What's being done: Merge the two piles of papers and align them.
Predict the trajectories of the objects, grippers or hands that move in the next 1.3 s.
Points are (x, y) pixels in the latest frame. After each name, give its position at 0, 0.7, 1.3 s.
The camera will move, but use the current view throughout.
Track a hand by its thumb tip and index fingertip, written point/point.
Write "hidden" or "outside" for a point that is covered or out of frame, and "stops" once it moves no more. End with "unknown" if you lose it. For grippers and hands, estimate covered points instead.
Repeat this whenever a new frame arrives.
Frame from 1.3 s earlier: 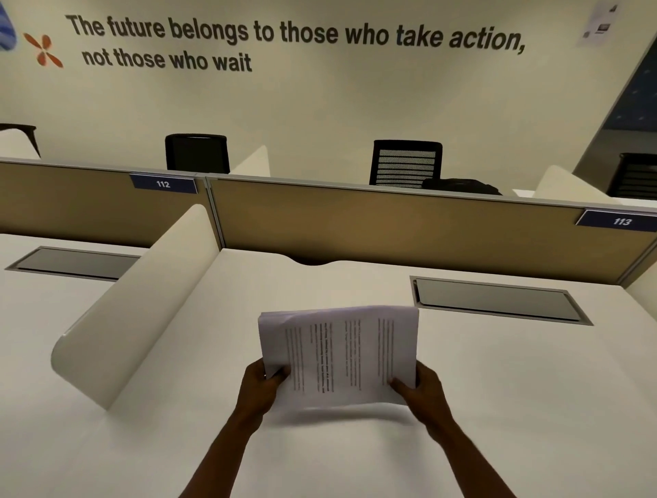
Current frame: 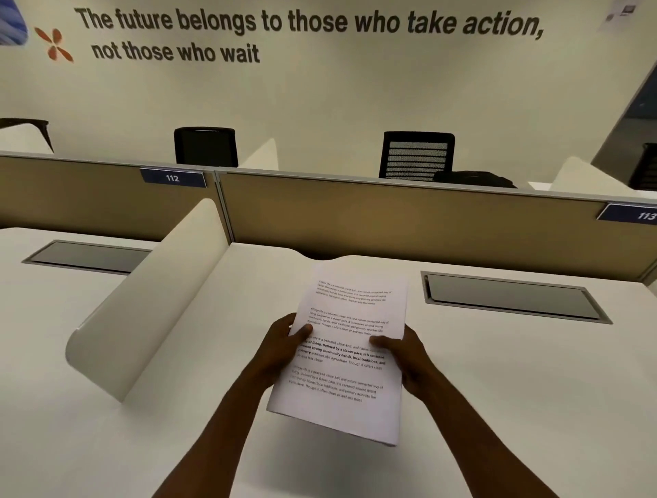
stack of printed white papers: (343, 354) (270, 311) (243, 272)
left hand: (311, 326)/(314, 322) (248, 293)/(244, 291) (220, 265)/(215, 260)
right hand: (369, 341)/(371, 323) (313, 290)/(304, 293) (266, 261)/(261, 263)

